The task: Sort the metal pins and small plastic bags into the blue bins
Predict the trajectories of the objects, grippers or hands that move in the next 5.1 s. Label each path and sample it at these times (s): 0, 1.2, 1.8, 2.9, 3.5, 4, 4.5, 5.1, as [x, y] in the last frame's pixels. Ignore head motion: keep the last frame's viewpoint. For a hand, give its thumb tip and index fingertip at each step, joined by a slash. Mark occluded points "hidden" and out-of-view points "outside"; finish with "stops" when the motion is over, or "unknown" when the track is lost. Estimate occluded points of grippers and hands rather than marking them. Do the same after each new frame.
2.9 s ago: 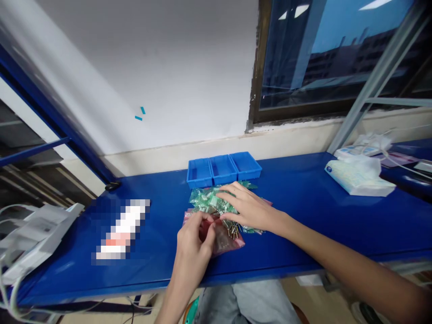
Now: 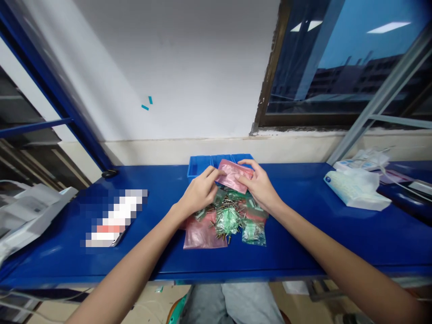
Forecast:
pink plastic bag: [234, 176] [237, 169] [233, 168] [207, 157] [201, 162] [200, 168] [203, 165] [203, 165]
left hand: [214, 184]/[226, 176] [228, 186]/[231, 174] [221, 176]/[223, 168] [201, 162]/[200, 160] [189, 166]/[191, 161] [192, 170]/[195, 167] [212, 172]/[216, 169] [215, 174]/[219, 172]
right hand: [235, 176]/[238, 163] [241, 169]/[235, 171] [235, 176]/[236, 166] [210, 155]/[211, 157] [204, 160]/[204, 154] [207, 161]/[202, 161] [247, 167]/[241, 166] [243, 174]/[236, 171]

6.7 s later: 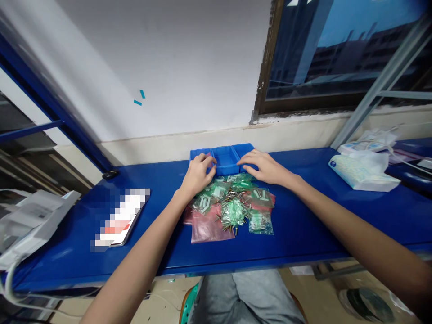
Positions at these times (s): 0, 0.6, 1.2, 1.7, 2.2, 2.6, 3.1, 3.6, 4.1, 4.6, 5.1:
small green plastic bag: [225, 183] [224, 184] [227, 179] [236, 166] [239, 165] [236, 162] [235, 164] [256, 151] [249, 160] stops
left hand: [214, 166]/[217, 164] [224, 183]/[221, 184] [227, 166]/[223, 169] [226, 169]/[228, 161] [229, 173]/[239, 166] [226, 169]/[231, 162] [227, 169]/[231, 161] [225, 169]/[231, 160] [226, 171]/[231, 164] [225, 170]/[231, 164] [223, 172]/[228, 170]
right hand: [244, 168]/[235, 167] [240, 182]/[236, 181] [236, 182]/[225, 174] [238, 167]/[240, 171] [238, 168]/[236, 172] [240, 164]/[240, 164] [241, 164]/[239, 162] [257, 153]/[255, 144] [255, 158]/[249, 150] [252, 158]/[247, 159] [249, 160]/[250, 163]

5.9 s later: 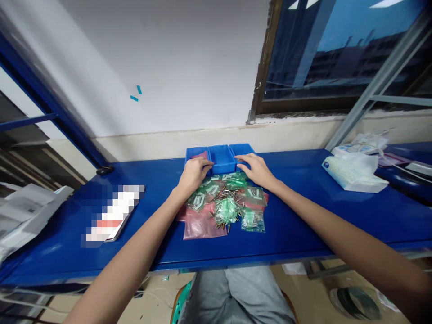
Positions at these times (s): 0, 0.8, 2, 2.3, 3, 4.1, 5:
metal pin: hidden hidden [224, 178] [224, 176] [227, 174] [228, 168] [227, 172]
left hand: [211, 165]/[215, 165] [213, 167]/[215, 165] [222, 178]/[223, 179] [223, 177]/[224, 176] [227, 174]/[225, 165] [226, 173]/[229, 170] [226, 175]/[226, 175]
right hand: [238, 165]/[232, 159] [240, 162]/[234, 159] [230, 176]/[226, 180] [229, 177]/[226, 180] [229, 176]/[226, 181] [231, 171]/[229, 173] [231, 169]/[230, 176]

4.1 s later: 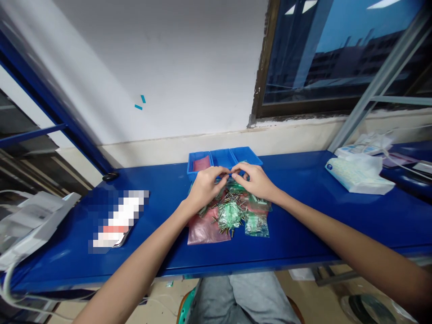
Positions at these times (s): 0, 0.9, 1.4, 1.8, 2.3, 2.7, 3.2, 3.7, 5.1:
metal pin: [230, 172] [230, 176] [230, 175] [227, 158] hidden hidden hidden hidden hidden
small green plastic bag: hidden hidden hidden hidden [218, 185] [218, 183] [221, 175] [227, 167] [228, 170]
left hand: [229, 177]/[232, 175] [229, 179]/[229, 179] [230, 172]/[231, 176] [209, 158]/[219, 165] [221, 184]/[221, 183] [220, 184]/[222, 181] [218, 171]/[221, 170] [227, 175]/[228, 167] [231, 179]/[222, 186]
right hand: [233, 175]/[232, 177] [233, 173]/[233, 180] [232, 177]/[232, 180] [231, 162]/[231, 164] [231, 182]/[230, 183] [231, 183]/[230, 185] [230, 178]/[226, 171] [231, 172]/[232, 178] [230, 170]/[233, 175]

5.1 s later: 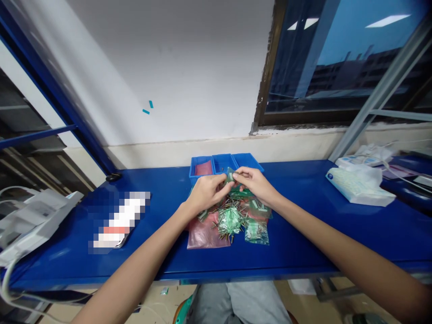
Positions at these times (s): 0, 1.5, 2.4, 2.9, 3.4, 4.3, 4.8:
small green plastic bag: [230, 176] [249, 155] hidden hidden hidden hidden [244, 166]
left hand: [232, 185]/[224, 191] [222, 178]/[226, 176] [214, 174]/[219, 173] [215, 175]/[219, 174] [215, 175]/[219, 174] [214, 175]/[219, 171] [220, 181]/[225, 180]
right hand: [232, 175]/[235, 180] [253, 158]/[252, 153] [242, 174]/[236, 170] [240, 173]/[237, 172] [242, 174]/[236, 171] [242, 175]/[236, 171] [237, 190]/[235, 186]

